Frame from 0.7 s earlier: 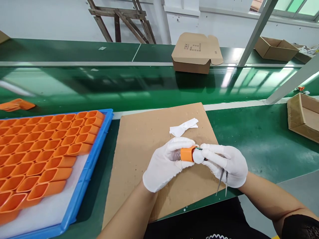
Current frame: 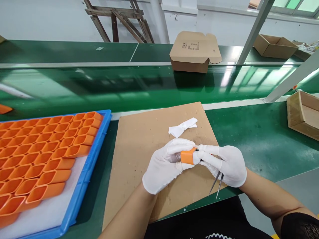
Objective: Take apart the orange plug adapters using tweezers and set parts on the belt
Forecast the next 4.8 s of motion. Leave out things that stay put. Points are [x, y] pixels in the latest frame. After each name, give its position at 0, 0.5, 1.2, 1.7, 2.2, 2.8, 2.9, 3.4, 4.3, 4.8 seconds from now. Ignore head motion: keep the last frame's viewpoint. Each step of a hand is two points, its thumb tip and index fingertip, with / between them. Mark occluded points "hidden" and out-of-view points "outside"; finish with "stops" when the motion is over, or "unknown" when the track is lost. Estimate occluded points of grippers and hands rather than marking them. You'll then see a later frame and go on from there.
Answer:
orange plastic adapter shell: [187, 157] [192, 153] [190, 148] [188, 150] [188, 151] [191, 152] [193, 153] [194, 157] [185, 150] [194, 158]
orange plug cap with wired circuit board and white pad: [198, 157] [204, 153] [196, 147] [195, 154] [198, 152] [198, 151] [199, 151] [199, 156] [192, 158] [204, 162]
metal tweezers: [218, 183] [207, 180] [208, 172] [206, 179] [205, 179] [212, 168] [213, 163] [213, 154] [216, 163] [217, 149]
left hand: [196, 164]/[195, 150] [194, 157]/[198, 146] [195, 153]/[194, 139] [194, 156]/[194, 140] [189, 157]/[193, 142] [188, 154]/[192, 142] [189, 155]/[194, 143] [189, 156]/[196, 145] [188, 160]/[187, 139] [194, 156]/[199, 144]
right hand: [202, 159]/[195, 156] [208, 155]/[195, 151] [198, 157]/[197, 140] [197, 159]/[192, 149] [200, 158]/[190, 149] [201, 154]/[193, 145] [202, 150]/[195, 145] [199, 149]/[207, 158] [197, 159]/[195, 154] [197, 151]/[198, 151]

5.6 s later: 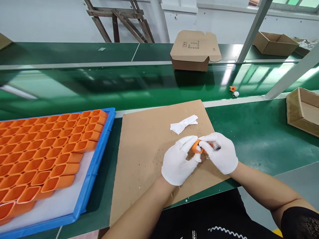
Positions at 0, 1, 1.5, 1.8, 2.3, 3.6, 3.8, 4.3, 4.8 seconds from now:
orange plastic adapter shell: [196, 147] [193, 151] [191, 149] [191, 147] [183, 141] [189, 149] [190, 149] [193, 150] [192, 146]
orange plug cap with wired circuit board and white pad: [204, 149] [199, 150] [198, 148] [199, 146] [200, 142] [200, 147] [199, 148] [198, 149] [200, 145]
metal tweezers: [217, 147] [207, 156] [204, 158] [209, 153] [219, 143] [207, 161] [206, 161] [199, 162] [220, 142]
left hand: [195, 150]/[198, 140] [194, 152]/[200, 140] [194, 152]/[196, 138] [191, 149]/[193, 136] [197, 141]/[194, 137] [193, 150]/[197, 140] [190, 151]/[198, 140] [196, 152]/[199, 142] [200, 148]/[197, 136]
right hand: [200, 142]/[199, 142] [202, 151]/[208, 156] [199, 153]/[201, 153] [204, 148]/[204, 152] [200, 147]/[201, 134] [202, 145]/[197, 140] [203, 147]/[197, 140] [205, 149]/[199, 146] [206, 141]/[201, 134]

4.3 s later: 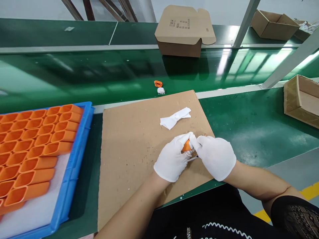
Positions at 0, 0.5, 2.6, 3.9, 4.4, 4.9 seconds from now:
orange plug cap with wired circuit board and white pad: [192, 144] [194, 141] [200, 154] [189, 153] [191, 154] [191, 150]
metal tweezers: [193, 158] [215, 137] [208, 137] [213, 156] [211, 155] [216, 155]
left hand: [191, 148]/[193, 137] [194, 144]/[191, 131] [193, 148]/[191, 137] [182, 146]/[184, 132] [183, 147]/[186, 133] [182, 146]/[183, 131]
right hand: [200, 145]/[193, 141] [200, 137]/[195, 128] [188, 141]/[187, 146] [192, 153]/[185, 153] [192, 154]/[187, 152] [195, 152]/[190, 151]

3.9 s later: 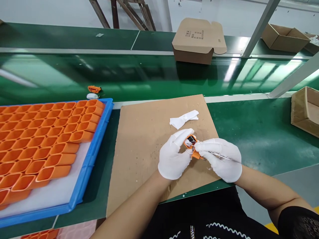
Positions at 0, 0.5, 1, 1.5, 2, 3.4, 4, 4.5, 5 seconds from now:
orange plastic adapter shell: [190, 141] [191, 142] [189, 141] [191, 141] [191, 142] [197, 159] [196, 153] [199, 141] [163, 134]
orange plug cap with wired circuit board and white pad: [195, 153] [197, 154] [197, 150] [199, 151] [199, 152] [211, 164] [208, 160] [209, 142] [166, 121]
metal tweezers: [219, 155] [217, 155] [222, 155] [219, 147] [217, 145] [202, 142] [209, 139] [212, 149] [218, 123]
left hand: [189, 146]/[192, 132] [189, 146]/[194, 133] [189, 145]/[191, 131] [189, 146]/[192, 132] [188, 146]/[193, 132] [204, 161]/[203, 146] [200, 154]/[198, 141] [198, 149]/[201, 133] [172, 132]/[164, 125]
right hand: [200, 152]/[195, 149] [200, 153]/[196, 149] [202, 151]/[199, 148] [202, 146]/[199, 147] [203, 145]/[200, 144] [196, 155]/[200, 159] [197, 148]/[198, 153] [198, 147]/[196, 131] [208, 125]/[205, 118]

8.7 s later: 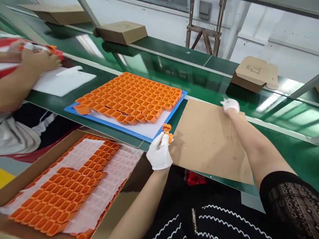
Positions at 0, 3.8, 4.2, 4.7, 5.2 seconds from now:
orange plastic adapter shell: [168, 137] [175, 76] stops
orange plug cap with wired circuit board and white pad: [166, 128] [180, 73] stops
metal tweezers: [225, 99] [233, 132] [236, 131] [238, 138] [239, 145]
left hand: [166, 135]/[165, 133] [202, 117]/[198, 114] [206, 118]/[203, 115] [241, 146]/[241, 141] [233, 150]/[238, 150]
right hand: [227, 103]/[229, 104] [230, 131]/[228, 136] [233, 132]/[230, 137] unknown

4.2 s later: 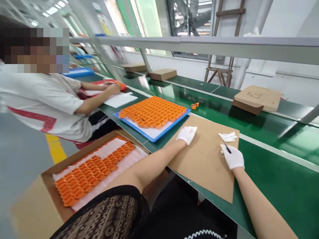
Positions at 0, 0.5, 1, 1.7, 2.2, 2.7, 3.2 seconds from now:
metal tweezers: [226, 145] [227, 152] [227, 159] [222, 155] [225, 157] [223, 155] [264, 145]
orange plastic adapter shell: hidden hidden hidden hidden hidden [176, 122] [215, 145]
left hand: [199, 130]/[197, 128] [227, 160]/[229, 156] [222, 165]/[226, 166] [215, 153]/[220, 156] [168, 122]/[168, 124] [180, 125]/[178, 127] [216, 149]/[215, 146]

